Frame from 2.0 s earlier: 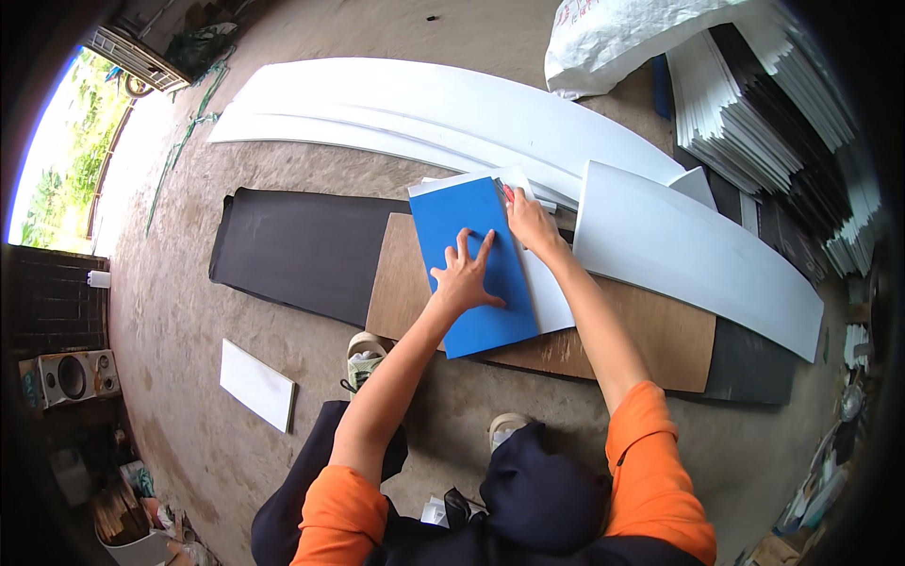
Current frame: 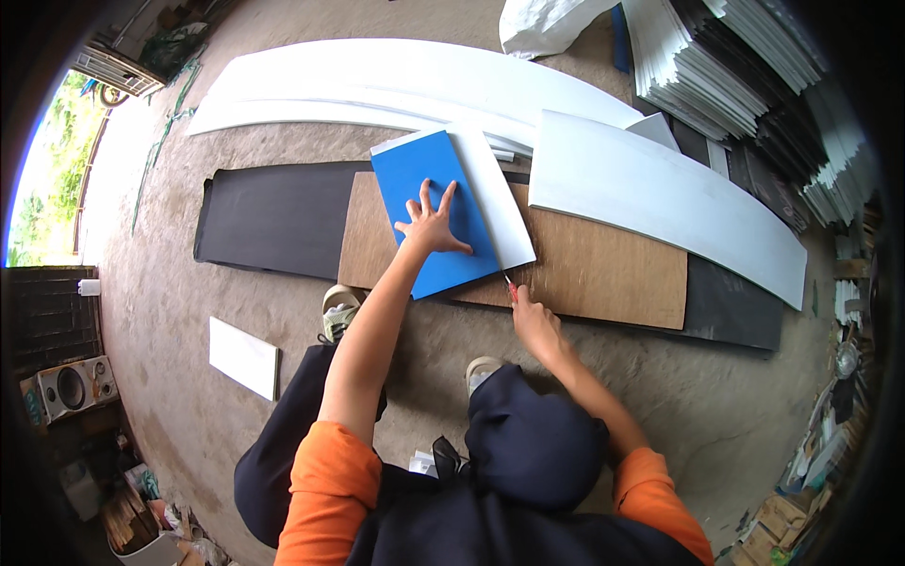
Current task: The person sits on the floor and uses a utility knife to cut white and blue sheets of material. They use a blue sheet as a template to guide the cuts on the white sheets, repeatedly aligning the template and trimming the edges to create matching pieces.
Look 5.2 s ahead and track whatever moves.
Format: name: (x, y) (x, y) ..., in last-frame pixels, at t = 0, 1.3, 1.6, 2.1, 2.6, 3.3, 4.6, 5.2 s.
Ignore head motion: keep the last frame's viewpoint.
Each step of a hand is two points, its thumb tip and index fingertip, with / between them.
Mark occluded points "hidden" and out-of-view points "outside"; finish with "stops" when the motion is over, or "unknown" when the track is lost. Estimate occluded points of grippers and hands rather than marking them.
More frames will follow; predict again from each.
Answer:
blue template sheet: (436, 212) (351, 225) (345, 226) (346, 253) (348, 217) (341, 218) stops
white rectangular sheet: (492, 198) (492, 198) (492, 198) (492, 198) (492, 198) (444, 203) (423, 290) (441, 272)
red utility knife: (512, 291) (411, 231) (448, 227) (555, 227) (545, 192) (523, 199) (621, 216) (598, 228)
left hand: (467, 257)/(453, 184) (354, 242)/(320, 229) (388, 244)/(360, 220) (344, 266)/(341, 232) (412, 237)/(393, 199) (467, 196)/(432, 164) (483, 150)/(423, 117) (475, 144)/(453, 125)
right hand: (516, 306)/(525, 300) (400, 214)/(409, 221) (438, 202)/(441, 209) (539, 236)/(542, 220) (532, 202)/(546, 195) (503, 202)/(521, 187) (596, 215)/(603, 207) (600, 261)/(599, 259)

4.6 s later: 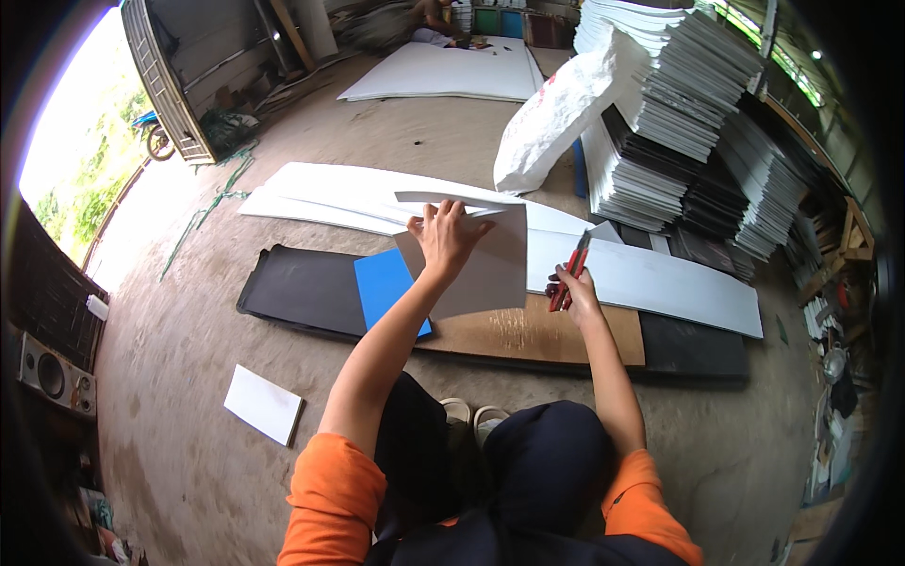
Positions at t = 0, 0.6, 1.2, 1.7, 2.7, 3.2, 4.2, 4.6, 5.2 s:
red utility knife: (571, 270) (554, 267) (523, 271) (515, 269) (502, 253) (500, 250) (500, 254) (499, 251) (505, 270)
left hand: (491, 229)/(461, 213) (485, 232)/(473, 223) (484, 227)/(477, 216) (485, 228)/(475, 217) (482, 238)/(478, 229) (482, 235)/(479, 223) (484, 237)/(479, 223) (480, 236)/(477, 223) (496, 237)/(483, 227)
right hand: (556, 270)/(560, 268) (558, 284)/(558, 287) (527, 287)/(534, 281) (519, 295)/(529, 276) (507, 270)/(514, 274) (509, 271)/(516, 267) (497, 261)/(509, 263) (497, 255)/(509, 258) (500, 263)/(510, 264)

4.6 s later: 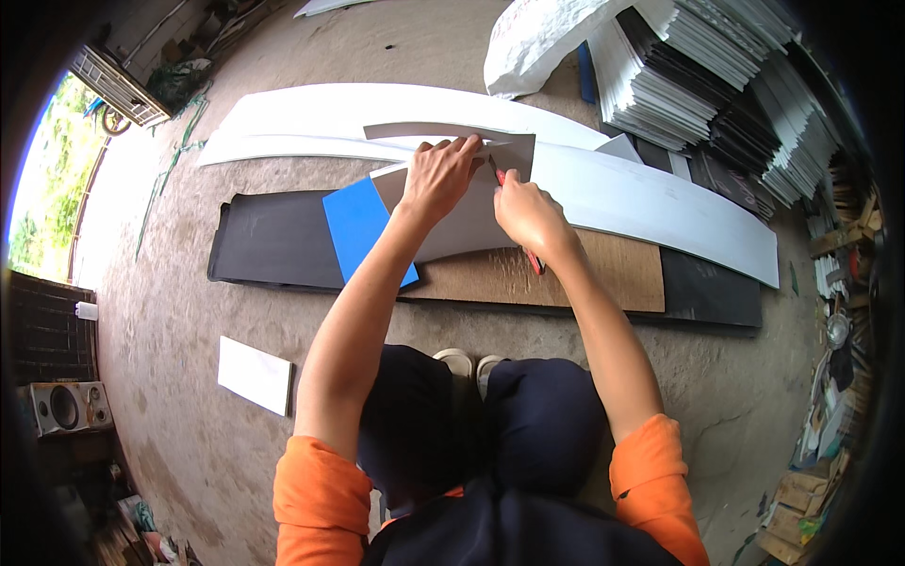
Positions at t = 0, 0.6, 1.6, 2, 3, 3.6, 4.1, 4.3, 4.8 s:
red utility knife: (503, 184) (512, 207) (531, 246) (528, 252) (523, 259) (535, 265) (530, 266) stops
left hand: (476, 163)/(471, 146) (498, 165)/(480, 151) (499, 164)/(481, 154) (499, 170)/(483, 159) (496, 178)/(479, 170) (500, 185)/(483, 174) (499, 185)/(481, 176) (499, 183)/(479, 172) (501, 183)/(478, 168)
right hand: (500, 191)/(517, 193) (505, 200)/(517, 198) (504, 203)/(513, 223) (498, 201)/(504, 209) (496, 208)/(504, 216) (506, 211)/(511, 217) (497, 211)/(505, 211) (496, 215)/(507, 216) (499, 226)/(505, 230)

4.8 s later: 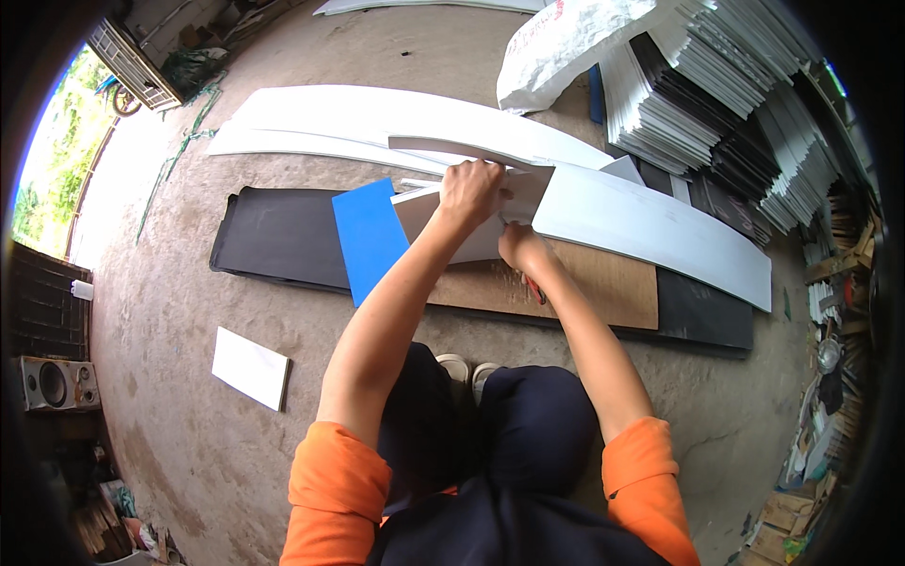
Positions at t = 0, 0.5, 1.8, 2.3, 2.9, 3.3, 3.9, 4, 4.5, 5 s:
white rectangular sheet: (474, 226) (473, 226) (465, 220) (466, 220) (465, 222) (468, 226) (476, 190) (468, 192) (437, 235) (441, 234)
red utility knife: (532, 283) (525, 277) (525, 288) (530, 291) (519, 296) (525, 308) (501, 286) (503, 287) (536, 299) (535, 297)
white L-shaped offcut: hidden hidden hidden hidden hidden hidden (524, 132) (508, 130) (460, 173) (460, 190)
left hand: (516, 197)/(494, 180) (513, 199)/(494, 186) (516, 194)/(499, 185) (518, 198)/(502, 190) (517, 203)/(498, 200) (521, 200)/(502, 198) (500, 138)/(481, 136) (483, 138)/(467, 136) (440, 174)/(411, 152) (505, 285)/(477, 233)
right hand: (508, 237)/(514, 242) (499, 233)/(503, 244) (507, 247)/(505, 251) (505, 252)/(510, 258) (500, 256)/(503, 257) (508, 266)/(508, 274) (495, 290)/(503, 293) (498, 291)/(506, 293) (529, 293)/(535, 301) (530, 293)/(533, 301)

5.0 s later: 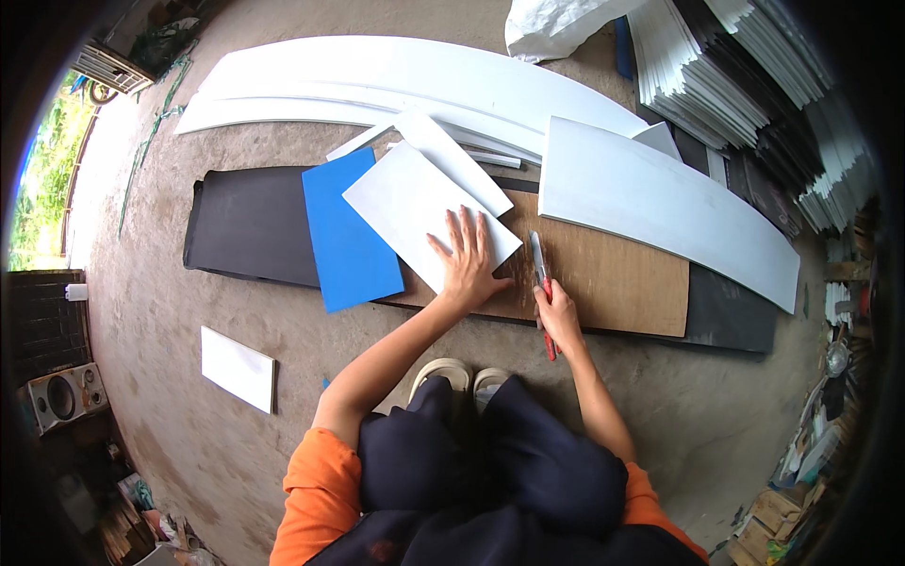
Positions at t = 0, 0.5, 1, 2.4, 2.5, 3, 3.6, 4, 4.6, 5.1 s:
white rectangular sheet: (428, 215) (395, 203) (357, 221) (449, 209) (449, 211) (450, 213) (457, 211) (459, 214) (472, 245) (478, 242)
red utility knife: (544, 290) (540, 275) (425, 270) (500, 309) (500, 308) (498, 288) (505, 308) (505, 294) (522, 245) (542, 273)
left hand: (509, 277)/(474, 213) (451, 242)/(444, 199) (373, 281)/(355, 240) (456, 284)/(441, 241) (457, 281)/(441, 241) (462, 279)/(447, 242) (465, 281)/(451, 241) (465, 283)/(453, 242) (476, 316)/(483, 266) (503, 329)/(478, 271)
right hand: (539, 286)/(542, 294) (531, 270)/(523, 273) (427, 277)/(447, 282) (491, 318)/(515, 318) (490, 316)/(514, 316) (487, 295)/(513, 294) (499, 314)/(521, 315) (497, 304)/(520, 305) (518, 249)/(535, 254) (516, 276)/(523, 271)

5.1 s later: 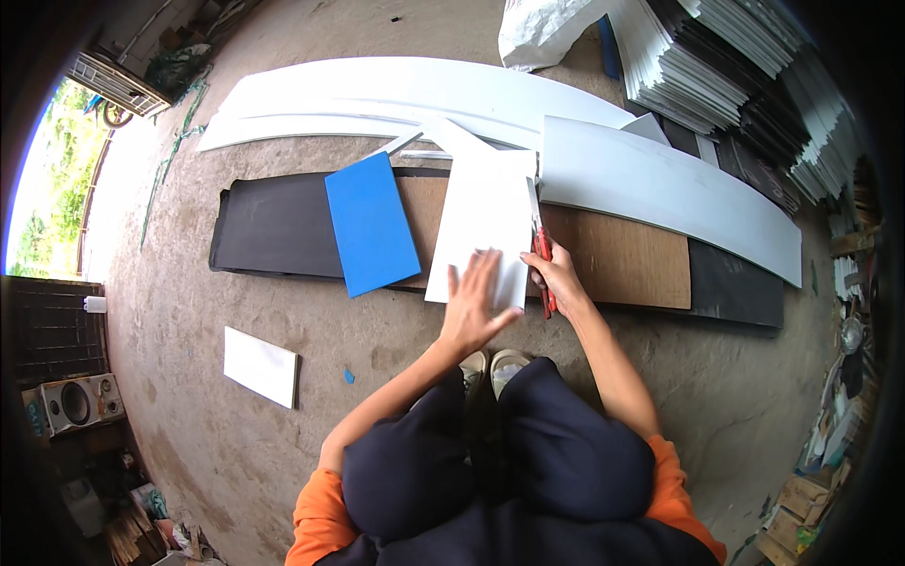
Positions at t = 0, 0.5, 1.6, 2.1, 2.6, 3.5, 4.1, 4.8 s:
white rectangular sheet: (484, 226) (457, 232) (456, 227) (444, 234) (444, 234) (461, 236) (450, 238) hidden
red utility knife: (543, 250) (570, 268) (571, 254) (506, 261) (502, 271) (519, 226) (508, 242) (506, 240)
left hand: (512, 302)/(485, 249) (428, 250)/(414, 250) (425, 250)/(402, 239) (474, 239)/(479, 234) (485, 242)/(489, 246) (450, 252)/(430, 221) (484, 255)/(480, 220) unknown
right hand: (520, 254)/(526, 251) (560, 258)/(550, 258) (572, 232)/(561, 255) (506, 262)/(498, 245) (503, 286)/(497, 238) (517, 247)/(524, 218) (517, 260)/(523, 241) (511, 260)/(520, 241)

